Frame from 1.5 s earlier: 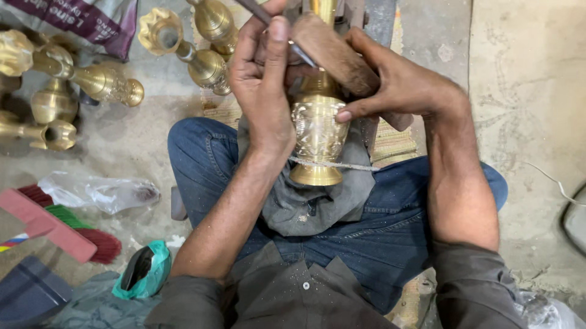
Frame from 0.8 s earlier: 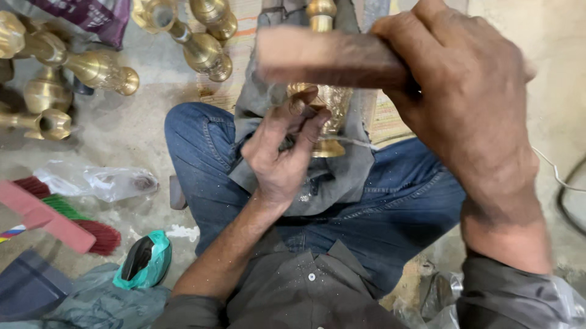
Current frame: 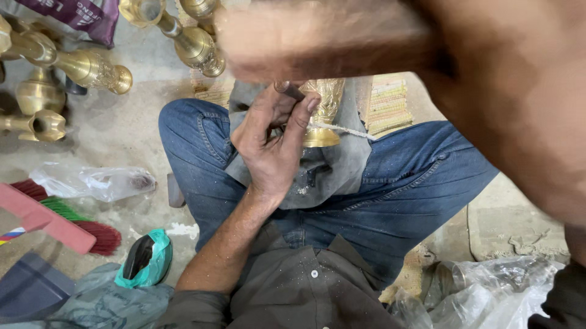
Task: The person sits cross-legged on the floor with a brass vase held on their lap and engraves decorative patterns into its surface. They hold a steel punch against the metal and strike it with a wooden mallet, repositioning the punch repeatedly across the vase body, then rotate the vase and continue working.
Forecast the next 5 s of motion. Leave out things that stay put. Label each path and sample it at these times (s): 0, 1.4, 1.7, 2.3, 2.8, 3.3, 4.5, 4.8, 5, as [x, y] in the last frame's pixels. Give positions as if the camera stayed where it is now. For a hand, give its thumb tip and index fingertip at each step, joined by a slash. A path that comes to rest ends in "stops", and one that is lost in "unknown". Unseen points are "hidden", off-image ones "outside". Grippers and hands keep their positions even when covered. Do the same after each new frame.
wooden mallet: [385, 35] [369, 93] [393, 91] [382, 94] [388, 102] [391, 100] [428, 73] [426, 76] [422, 72]
steel punch: [293, 93] hidden hidden hidden hidden hidden [281, 123] stops
left hand: [310, 104]/[297, 101] [304, 122]/[292, 120] [304, 128]/[292, 125] [308, 126]/[291, 121] [301, 131]/[299, 128] [305, 130]/[292, 118] [317, 114]/[307, 85] [322, 113]/[313, 80] [321, 111]/[315, 83]
right hand: [434, 41]/[419, 32] [425, 78]/[415, 53] [424, 88]/[413, 61] [429, 91]/[420, 65] [435, 89]/[428, 70] [416, 89]/[414, 69] [433, 76]/[443, 57] [431, 78]/[441, 60] [425, 70]/[439, 54]

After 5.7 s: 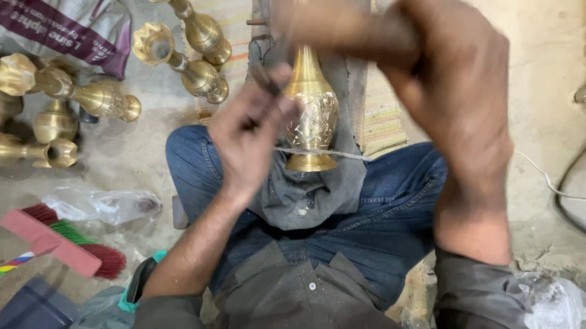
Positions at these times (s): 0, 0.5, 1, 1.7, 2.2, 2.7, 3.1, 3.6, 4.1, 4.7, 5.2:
wooden mallet: [380, 38] [370, 4] [388, 20] [397, 22] [389, 4] outside outside [383, 15] [401, 8] [344, 69] [389, 46]
steel punch: [272, 89] [317, 57] [324, 58] [328, 58] [293, 63] [298, 64] [300, 63] [292, 67] [290, 68] [264, 33] [318, 93]
left hand: [287, 103]/[284, 93] [326, 77]/[322, 47] [328, 79]/[323, 51] [331, 76]/[326, 45] [303, 76]/[306, 44] [307, 82]/[311, 51] [308, 81]/[313, 49] [299, 84]/[304, 57] [295, 86]/[303, 57] [270, 41]/[269, 20] [325, 106]/[320, 82]
right hand: [388, 46]/[401, 32] [370, 26]/outside [382, 25]/[400, 21] [387, 37]/[412, 24] [392, 23]/outside [412, 23]/outside [406, 29]/[410, 12] [375, 22]/[392, 4] [368, 29]/outside [328, 117]/[333, 51] [369, 76]/[392, 38]

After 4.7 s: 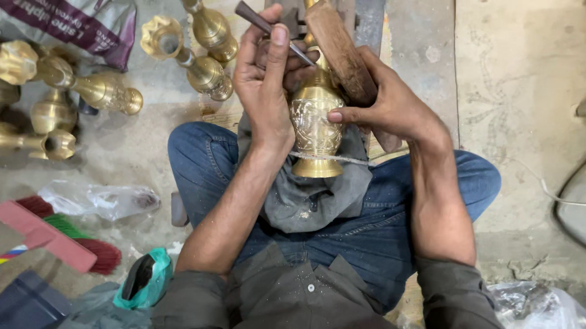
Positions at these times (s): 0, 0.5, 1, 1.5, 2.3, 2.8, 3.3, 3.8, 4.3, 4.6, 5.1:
wooden mallet: [353, 73] [400, 52] [470, 50] [441, 53] [420, 54] [395, 69] [386, 85] [388, 117] [389, 127] [409, 102] [461, 93]
steel punch: [276, 34] [327, 97] [336, 90] [330, 83] [322, 89] [317, 111] [294, 145] [276, 163] [305, 145] [324, 133] [362, 111]
left hand: [281, 42]/[281, 20] [334, 110]/[330, 86] [342, 108]/[337, 75] [337, 106]/[329, 75] [330, 109]/[320, 90] [327, 118]/[312, 107] [316, 130]/[300, 123] [306, 143]/[294, 134] [315, 144]/[302, 135] [323, 131]/[314, 115] [364, 126]/[366, 99]
right hand: [335, 121]/[341, 54] [378, 82]/[403, 44] [439, 66]/[450, 38] [426, 74]/[446, 53] [425, 77]/[441, 63] [422, 93]/[436, 77] [406, 97]/[414, 77] [420, 110]/[425, 92] [442, 111]/[437, 91] [464, 112]/[455, 89] [425, 94]/[442, 103]

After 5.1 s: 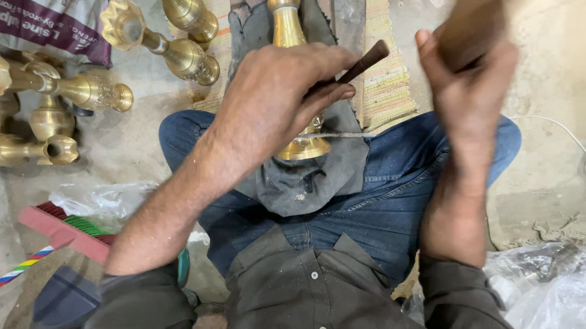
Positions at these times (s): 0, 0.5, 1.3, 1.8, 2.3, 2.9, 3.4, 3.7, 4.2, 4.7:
wooden mallet: [469, 38] [432, 78] [426, 60] [447, 41] [474, 4] outside [461, 9] [440, 30] [486, 59] [440, 119]
steel punch: [348, 76] [368, 87] [363, 83] [328, 52] [323, 51] [327, 49] [330, 58] [334, 64] [356, 82] [359, 113]
left hand: [352, 94]/[351, 61] [359, 105]/[365, 82] [355, 104]/[366, 77] [334, 86]/[336, 52] [328, 75]/[327, 43] [331, 75]/[324, 40] [334, 84]/[333, 49] [337, 91]/[338, 54] [350, 109]/[361, 71] [348, 130]/[367, 104]
right hand: [426, 45]/[446, 54] [412, 31]/[427, 37] [414, 44]/[431, 47] [436, 44]/[462, 43] [448, 39]/[468, 23] [439, 34]/[456, 24] [439, 40]/[454, 35] [438, 48]/[460, 47] [432, 58]/[458, 55] [442, 64]/[461, 66]

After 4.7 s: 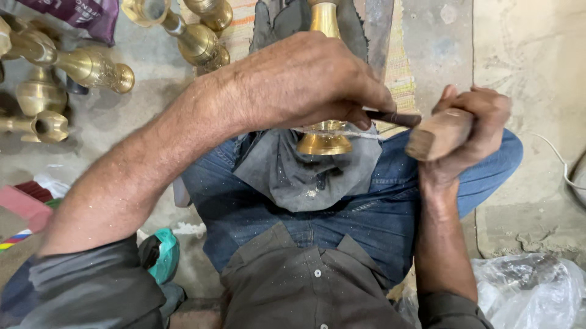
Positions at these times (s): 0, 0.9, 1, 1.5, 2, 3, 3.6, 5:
wooden mallet: [449, 130] [476, 114] [487, 117] [457, 107] [469, 45] [370, 38] [430, 27] [474, 17]
steel punch: [380, 116] [374, 81] [376, 91] [383, 106] [349, 71] hidden [340, 78] [336, 75]
left hand: [368, 132]/[388, 108] [364, 105]/[382, 70] [362, 107]/[382, 77] [369, 118]/[388, 92] [352, 93]/[350, 63] [315, 100]/[297, 101] [342, 94]/[343, 71] [341, 93]/[332, 57]
right hand: [455, 78]/[473, 81] [455, 86]/[476, 81] [458, 83]/[477, 86] [452, 86]/[468, 94] [459, 65]/[488, 63] [414, 43]/[390, 11] [455, 45]/[461, 23] [488, 41]/[500, 26]

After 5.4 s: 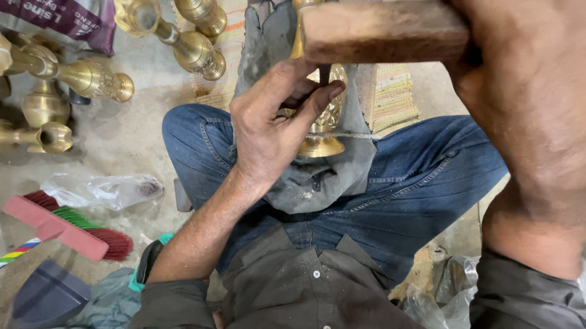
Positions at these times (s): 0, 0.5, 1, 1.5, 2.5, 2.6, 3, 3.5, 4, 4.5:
wooden mallet: [426, 32] [443, 23] [422, 36] [440, 26] [418, 33] [477, 33] [477, 33] [430, 28] [469, 19] [439, 34]
steel punch: [324, 78] [327, 74] [329, 80] [333, 74] [337, 76] [339, 72] [340, 72] [333, 67] [332, 61] [339, 76]
left hand: [332, 92]/[319, 63] [334, 94]/[323, 65] [339, 94]/[326, 65] [338, 95]/[329, 64] [344, 95]/[335, 59] [344, 95]/[335, 59] [342, 95]/[335, 59] [342, 85]/[328, 54] [339, 84]/[328, 48] [344, 97]/[336, 62]
right hand: [458, 49]/[471, 36] [448, 55]/[468, 45] [441, 54]/[468, 47] [436, 51]/[467, 47] [442, 63]/[463, 40] [444, 64]/[465, 45] [450, 63]/[466, 67] [455, 45]/[460, 51] [450, 34]/[462, 31] [442, 54]/[456, 37]

